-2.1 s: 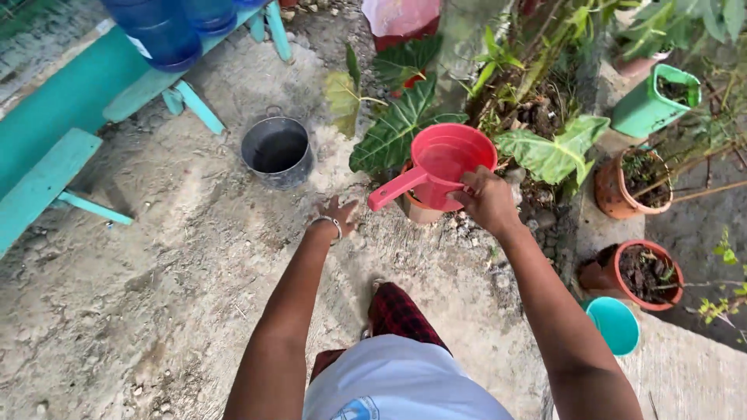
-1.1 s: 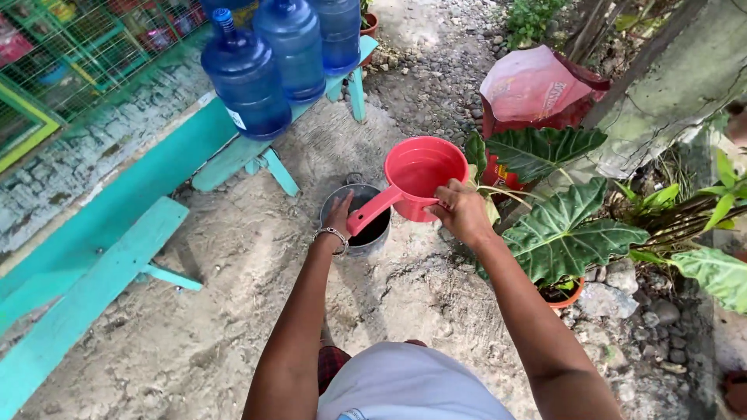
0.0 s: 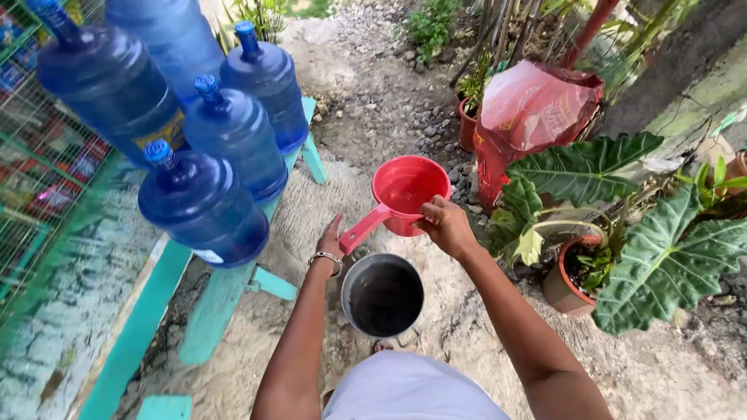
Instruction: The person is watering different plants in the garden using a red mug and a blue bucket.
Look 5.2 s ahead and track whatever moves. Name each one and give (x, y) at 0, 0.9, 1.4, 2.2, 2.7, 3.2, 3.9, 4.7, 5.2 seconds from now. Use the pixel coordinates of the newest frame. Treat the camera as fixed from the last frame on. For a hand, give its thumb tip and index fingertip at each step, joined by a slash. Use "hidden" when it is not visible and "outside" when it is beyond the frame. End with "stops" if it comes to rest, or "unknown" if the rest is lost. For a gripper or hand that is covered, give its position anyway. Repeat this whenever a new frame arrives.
red plastic mug with long handle: (410, 194) (374, 107) (374, 68) (414, 29) (410, 39) (435, 33) outside outside outside
left hand: (349, 236)/(340, 212) (323, 157)/(322, 151) (329, 127)/(329, 132) (391, 22)/(401, 45) (403, 53)/(405, 56) (425, 35)/(428, 39) outside outside outside
right hand: (416, 224)/(426, 217) (373, 134)/(381, 130) (372, 92)/(379, 86) (411, 44)/(413, 38) (411, 43)/(410, 39) (435, 19)/(435, 23) outside outside outside

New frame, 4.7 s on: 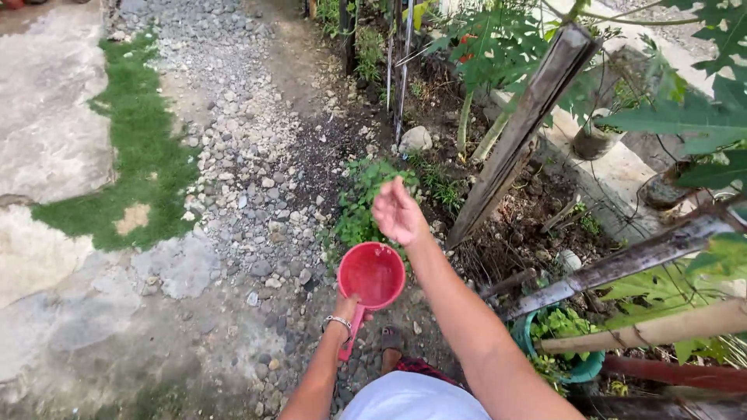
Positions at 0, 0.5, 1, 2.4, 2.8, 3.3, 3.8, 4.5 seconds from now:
red plastic mug with long handle: (371, 275) (380, 256) (396, 245) (394, 239) (399, 221) (389, 213) (390, 190) (345, 164)
left hand: (358, 295)/(350, 280) (370, 274)/(367, 265) (383, 267)/(367, 243) (382, 257)/(372, 244) (386, 241)/(371, 222) (379, 233)/(363, 220) (385, 213)/(372, 201) (352, 183)/(330, 187)
right hand: (391, 177)/(381, 193) (387, 199)/(381, 207) (392, 235)/(388, 237) (409, 142)/(405, 155) (397, 200)/(397, 204) (421, 117)/(411, 128) (394, 168)/(390, 174) (424, 153)/(421, 165)

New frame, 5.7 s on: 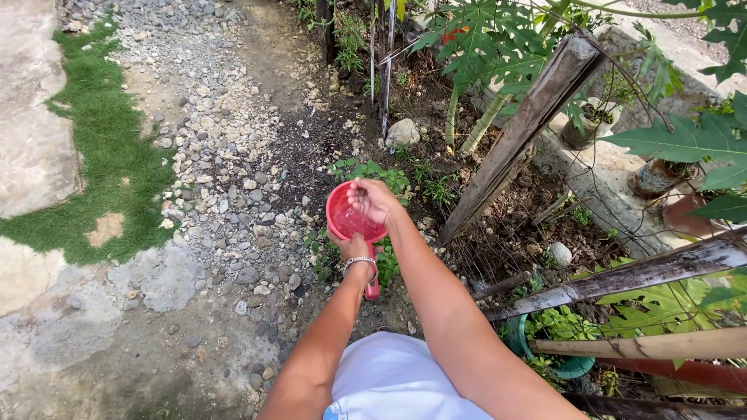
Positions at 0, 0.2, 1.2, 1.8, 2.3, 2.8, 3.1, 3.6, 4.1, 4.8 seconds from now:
red plastic mug with long handle: (356, 213) (353, 211) (345, 216) (410, 216) (449, 226) (499, 273) (503, 295) (558, 274) (576, 264) (566, 322)
left hand: (357, 237)/(326, 231) (354, 238)/(321, 231) (347, 239)/(327, 237) (399, 239)/(386, 219) (430, 240)/(425, 222) (474, 278)/(475, 253) (479, 291)/(482, 258) (538, 281)/(537, 283) (554, 275)/(539, 245) (538, 316)/(539, 283)
right hand: (357, 183)/(352, 190) (353, 211)/(354, 213) (354, 196)/(349, 199) (397, 199)/(389, 202) (430, 207)/(426, 208) (498, 261)/(494, 265) (496, 294)/(496, 291) (645, 239)/(629, 238) (634, 269)/(616, 264) (553, 316)/(550, 313)

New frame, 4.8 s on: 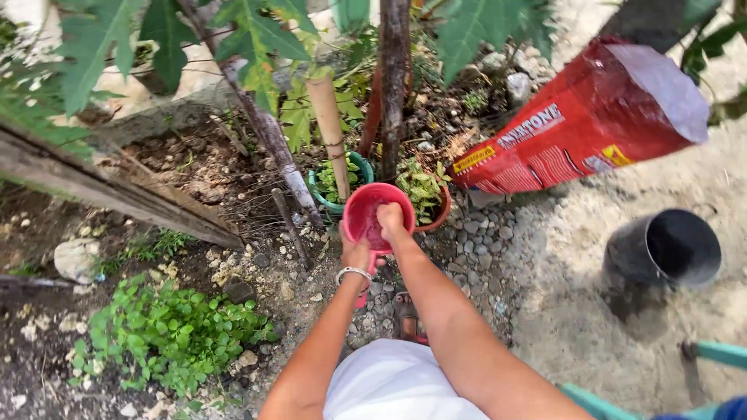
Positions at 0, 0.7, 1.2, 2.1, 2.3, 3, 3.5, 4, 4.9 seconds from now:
red plastic mug with long handle: (377, 218) (328, 222) (362, 216) (384, 211) (374, 213) (391, 204) (350, 190) (338, 137) (319, 150)
left hand: (364, 241)/(338, 221) (325, 240)/(307, 233) (354, 236)/(325, 215) (373, 233)/(360, 219) (370, 233)/(352, 218) (382, 225)/(371, 215) (347, 213)/(328, 201) (329, 164)/(335, 164) (302, 172)/(292, 151)
right hand: (377, 207)/(374, 209) (363, 126)/(348, 127) (352, 206)/(348, 209) (367, 211)/(369, 213) (371, 182)/(378, 185) (385, 189)/(387, 191) (384, 90)/(382, 105) (406, 91)/(405, 103) (318, 58)/(313, 73)

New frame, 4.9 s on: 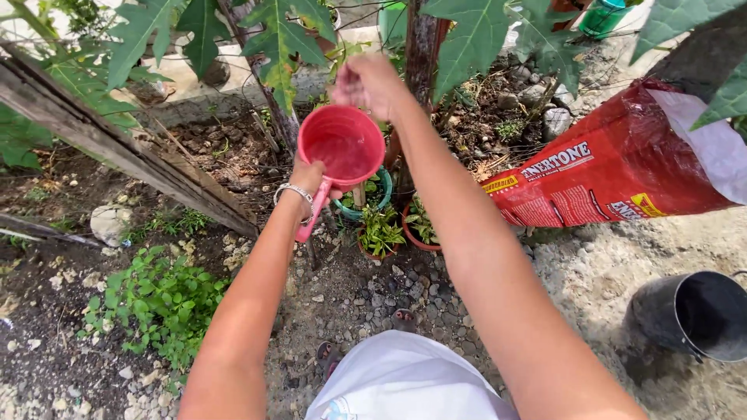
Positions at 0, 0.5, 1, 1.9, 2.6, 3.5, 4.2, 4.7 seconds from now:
red plastic mug with long handle: (341, 146) (333, 120) (346, 152) (329, 147) (368, 148) outside outside outside
left hand: (322, 164)/(315, 145) (319, 149)/(304, 132) (332, 176)/(315, 156) (315, 165)/(311, 159) (275, 136)/(282, 154) outside outside outside
right hand: (348, 58)/(343, 72) (335, 128)/(338, 131) (376, 70)/(381, 86) (353, 183)/(348, 177) (385, 170)/(407, 145) outside outside outside

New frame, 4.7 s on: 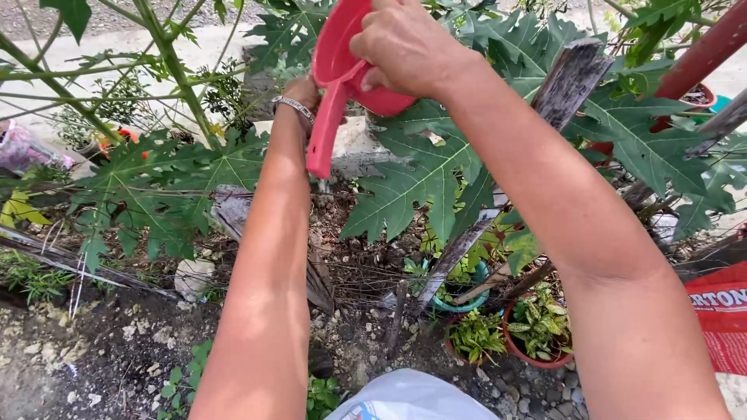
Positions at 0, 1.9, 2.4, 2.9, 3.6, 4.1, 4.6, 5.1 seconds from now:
left hand: (305, 69)/(318, 80) (313, 66)/(312, 78) (322, 65)/(318, 73) (310, 60)/(316, 73) (312, 60)/(323, 70) (302, 63)/(308, 60) (302, 78)/(302, 65) (292, 79)/(299, 77)

